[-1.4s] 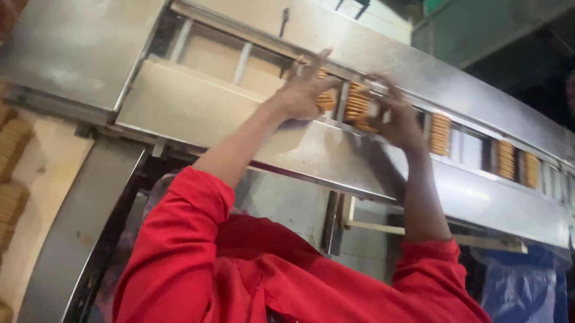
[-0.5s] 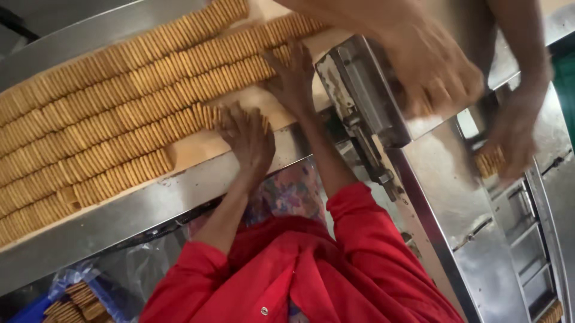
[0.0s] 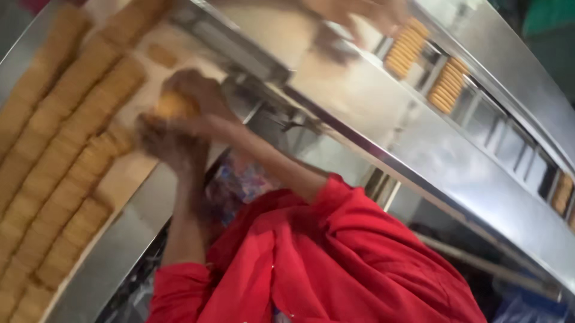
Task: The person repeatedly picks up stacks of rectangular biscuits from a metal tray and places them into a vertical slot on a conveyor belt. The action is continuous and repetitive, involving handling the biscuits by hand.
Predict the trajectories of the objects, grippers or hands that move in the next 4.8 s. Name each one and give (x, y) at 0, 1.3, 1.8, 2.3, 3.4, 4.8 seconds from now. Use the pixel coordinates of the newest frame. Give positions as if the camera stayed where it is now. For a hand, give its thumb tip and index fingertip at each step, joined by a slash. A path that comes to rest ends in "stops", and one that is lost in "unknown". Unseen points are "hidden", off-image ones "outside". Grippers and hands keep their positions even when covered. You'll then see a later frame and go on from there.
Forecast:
stack of biscuits: hidden (142, 168) (154, 183) (178, 156) hidden hidden
stack of biscuits: hidden (158, 112) (147, 111) (193, 130) hidden hidden
left hand: (200, 120)/(161, 108) (168, 150)/(128, 149) (191, 174)/(156, 161) (200, 156)/(174, 142) (288, 162)/(277, 135) (292, 160)/(285, 140)
right hand: (171, 123)/(159, 89) (220, 157)/(205, 114) (158, 131)/(135, 102) (181, 151)/(175, 127) (448, 167)/(441, 149) (388, 141)/(400, 112)

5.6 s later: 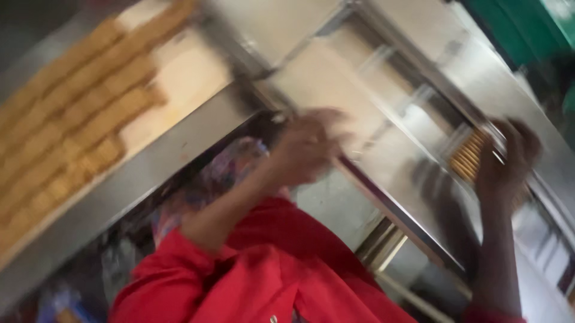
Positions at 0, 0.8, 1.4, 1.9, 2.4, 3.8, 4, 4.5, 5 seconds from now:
stack of biscuits: hidden (82, 202) (119, 173) (117, 164) (101, 188) hidden hidden hidden hidden
stack of biscuits: hidden (140, 135) (151, 127) (396, 151) hidden hidden hidden hidden hidden
stack of biscuits: hidden hidden hidden hidden hidden (398, 165) (395, 141) hidden hidden
left hand: (334, 151)/(345, 132) (114, 194)/(69, 185) (146, 174)/(116, 162) (150, 162)/(109, 141) (136, 190)/(83, 176) (397, 198)/(414, 165) (382, 159)/(408, 138) (157, 179)/(131, 163) (100, 200)/(70, 194)
right hand: (486, 146)/(491, 135) (134, 158)/(133, 120) (139, 141)/(135, 118) (378, 160)/(389, 136) (117, 144)/(88, 104) (457, 210)/(472, 193) (479, 208)/(484, 204) (367, 233)/(378, 219) (99, 169)/(79, 149)

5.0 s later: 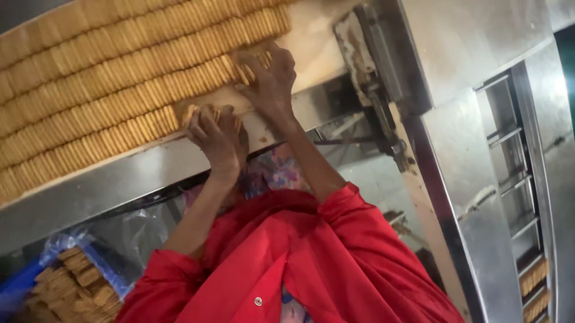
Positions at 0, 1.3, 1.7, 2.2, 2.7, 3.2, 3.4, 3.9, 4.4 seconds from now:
stack of biscuits: hidden (231, 137) (237, 133) (382, 150) (532, 152) (525, 187) stops
stack of biscuits: hidden (289, 44) (290, 57) (502, 193) (563, 243) outside stops
stack of biscuits: hidden hidden hidden hidden hidden hidden (195, 123) (208, 124) (431, 207)
stack of biscuits: hidden hidden hidden hidden hidden hidden (255, 80) (266, 94) (503, 212)
left hand: (237, 123)/(224, 108) (249, 146)/(233, 119) (253, 149)/(239, 121) (347, 160)/(353, 132) (470, 153)/(498, 131) (324, 127)/(327, 100) (227, 111)/(196, 96) (229, 133)/(216, 122) (419, 211)/(440, 198)
right hand: (248, 94)/(250, 68) (254, 72)/(265, 27) (272, 58)/(285, 32) (451, 195)/(481, 178) (516, 224)/(535, 214) (526, 229)/(522, 220) (308, 135)/(309, 110) (248, 110)/(252, 84) (467, 209)/(487, 191)

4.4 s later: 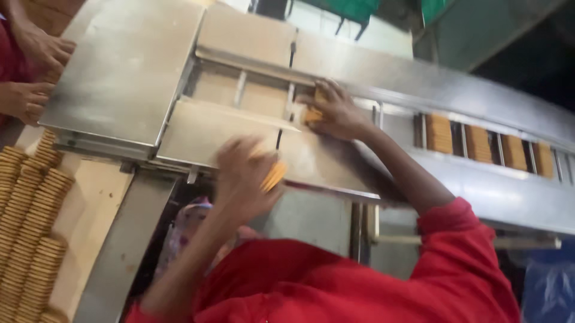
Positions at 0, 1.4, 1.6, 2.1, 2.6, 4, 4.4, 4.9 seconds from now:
stack of biscuits: hidden (87, 290) (102, 260) (252, 139) (313, 110) hidden hidden hidden
stack of biscuits: hidden (107, 222) (96, 231) (287, 110) hidden hidden hidden hidden
stack of biscuits: hidden hidden hidden hidden hidden (125, 262) (359, 109) hidden
stack of biscuits: hidden hidden hidden hidden hidden (242, 172) (449, 164) hidden
left hand: (267, 179)/(261, 158) (109, 281)/(85, 279) (116, 252)/(97, 259) (261, 158)/(253, 137) (300, 137)/(303, 99) (164, 246)/(134, 249) (373, 130)/(381, 123) (195, 195)/(185, 187)
right hand: (301, 130)/(294, 105) (108, 241)/(87, 228) (97, 267)/(74, 242) (283, 134)/(268, 105) (331, 88)/(329, 74) (233, 200)/(229, 171) (428, 179)/(442, 155) (350, 166)/(349, 130)

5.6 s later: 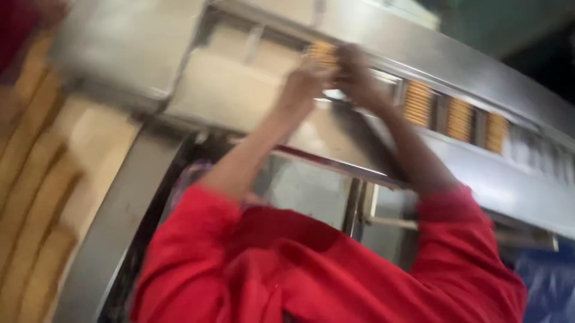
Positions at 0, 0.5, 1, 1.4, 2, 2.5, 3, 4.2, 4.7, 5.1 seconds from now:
stack of biscuits: hidden (36, 288) (55, 288) (79, 230) (312, 96) hidden hidden hidden hidden hidden
stack of biscuits: hidden (19, 237) (50, 224) (145, 170) (358, 114) hidden hidden hidden hidden hidden
stack of biscuits: hidden hidden hidden hidden hidden (29, 268) (38, 247) (361, 135) hidden hidden
stack of biscuits: hidden hidden hidden hidden hidden hidden hidden hidden (15, 230) (25, 237)
left hand: (321, 85)/(328, 76) (66, 247)/(22, 261) (95, 266)/(63, 270) (130, 216)/(94, 211) (316, 135)/(316, 89) (59, 243)/(6, 252) (63, 230)/(44, 229) (344, 157)/(350, 131) outside outside
right hand: (337, 80)/(348, 42) (202, 189)/(185, 176) (60, 243)/(23, 228) (144, 199)/(135, 160) (354, 126)/(349, 104) (63, 224)/(10, 198) (40, 227)/(32, 199) (372, 111)/(368, 105) (50, 245)/(18, 210) (47, 254)/(16, 241)

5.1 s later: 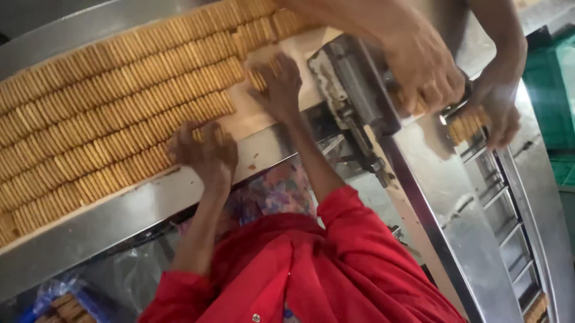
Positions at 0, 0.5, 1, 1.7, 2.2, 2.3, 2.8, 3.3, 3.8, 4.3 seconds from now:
stack of biscuits: (199, 140) (247, 118) (232, 139) hidden hidden hidden hidden hidden hidden hidden
stack of biscuits: (268, 72) (458, 146) hidden hidden hidden hidden hidden hidden hidden hidden
stack of biscuits: hidden hidden hidden (13, 179) (303, 149) (398, 189) (493, 199) hidden hidden hidden
stack of biscuits: hidden hidden hidden (196, 97) (375, 160) (450, 185) (509, 242) hidden hidden hidden
stack of biscuits: hidden hidden hidden hidden hidden hidden hidden (169, 160) (217, 136) (221, 124)
stack of biscuits: hidden hidden hidden hidden hidden hidden hidden (236, 75) (319, 149) hidden
left hand: (230, 141)/(216, 128) (260, 127)/(254, 117) (242, 142)/(234, 125) (46, 176)/outside (314, 170)/(311, 137) (390, 206)/(406, 177) (471, 210)/(510, 186) (202, 155)/(182, 138) (235, 142)/(221, 126) (236, 137)/(228, 117)
right hand: (253, 93)/(261, 69) (413, 152)/(444, 137) (457, 165)/(458, 145) (187, 128)/(185, 102) (350, 167)/(374, 143) (418, 187)/(448, 171) (506, 228)/(518, 206) (220, 99)/(225, 66) (307, 171)/(323, 135) (444, 148)/(453, 126)

